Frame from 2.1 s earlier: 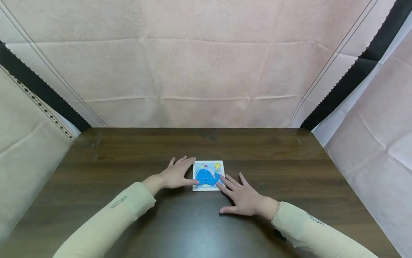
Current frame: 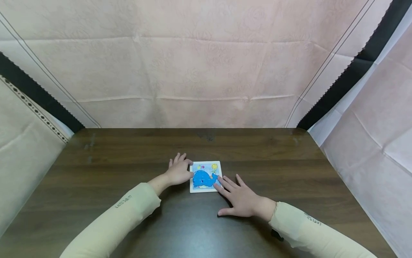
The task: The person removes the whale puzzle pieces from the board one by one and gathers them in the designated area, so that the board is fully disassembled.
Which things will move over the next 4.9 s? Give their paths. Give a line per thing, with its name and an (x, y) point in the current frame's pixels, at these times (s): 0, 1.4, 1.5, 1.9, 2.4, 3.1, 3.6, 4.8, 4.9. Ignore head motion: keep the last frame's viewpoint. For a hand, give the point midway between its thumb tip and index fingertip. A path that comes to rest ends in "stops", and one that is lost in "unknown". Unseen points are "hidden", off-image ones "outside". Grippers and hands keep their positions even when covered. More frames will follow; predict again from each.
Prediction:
light blue corner puzzle piece: (196, 167) (196, 166) (196, 166) (197, 166) (196, 166) (195, 166) (193, 164) (157, 163) (155, 164)
left hand: (192, 169) (192, 166) (191, 166) (193, 163) (194, 163) (194, 163) (191, 161) (155, 159) (153, 160)

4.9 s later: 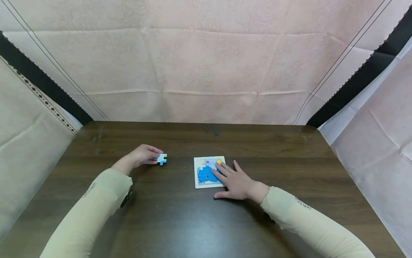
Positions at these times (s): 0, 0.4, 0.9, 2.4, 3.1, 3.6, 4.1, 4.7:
puzzle piece with pink spot: (209, 163) (209, 163) (209, 163) (209, 163) (209, 162) (210, 161) (210, 160) (203, 155)
left hand: (160, 155) (156, 157) (157, 153) (202, 157) (206, 159) (207, 159) (207, 159) (199, 153)

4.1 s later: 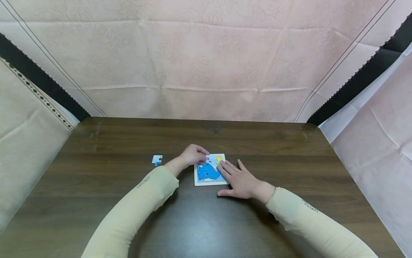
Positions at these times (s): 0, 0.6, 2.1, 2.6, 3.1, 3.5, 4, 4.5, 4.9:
puzzle piece with pink spot: (210, 158) (203, 153) (175, 158) stops
left hand: (207, 157) (199, 151) (171, 156) (169, 155) (169, 152) (185, 148) (206, 152) (212, 154) (213, 154)

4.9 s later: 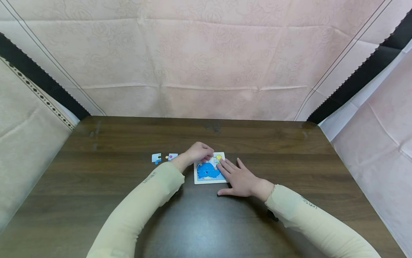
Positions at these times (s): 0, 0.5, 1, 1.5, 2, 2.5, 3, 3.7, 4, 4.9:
puzzle piece with yellow sun: (218, 158) (219, 156) (218, 156) (218, 155) (216, 154) (206, 149) (195, 150) (187, 155) (187, 157) hidden
left hand: (212, 152) (215, 154) (214, 154) (214, 153) (212, 152) (201, 147) (190, 147) (183, 152) (183, 151) (197, 159)

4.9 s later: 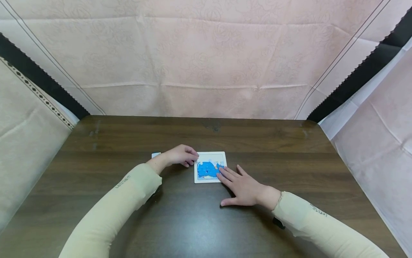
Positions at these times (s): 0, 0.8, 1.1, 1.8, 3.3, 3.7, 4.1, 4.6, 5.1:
blue whale head puzzle piece: (201, 167) (201, 167) (201, 167) (201, 167) (202, 167) (202, 167) (199, 157) (186, 156) (172, 158)
left hand: (197, 158) (200, 158) (200, 158) (202, 159) (201, 161) (200, 164) (195, 155) (182, 153) (168, 157)

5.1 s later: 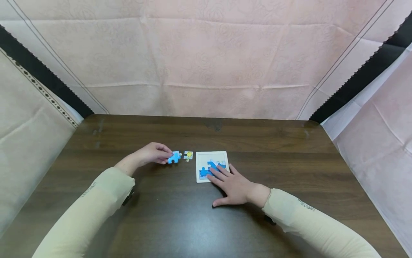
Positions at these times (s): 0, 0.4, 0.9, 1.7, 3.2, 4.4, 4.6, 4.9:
blue whale head puzzle piece: (174, 157) (164, 162) (160, 167) (159, 166) (159, 166) (159, 166) (159, 166) hidden
left hand: (171, 155) (161, 158) (157, 164) (169, 157) (207, 158) (212, 160) (212, 159) (208, 153)

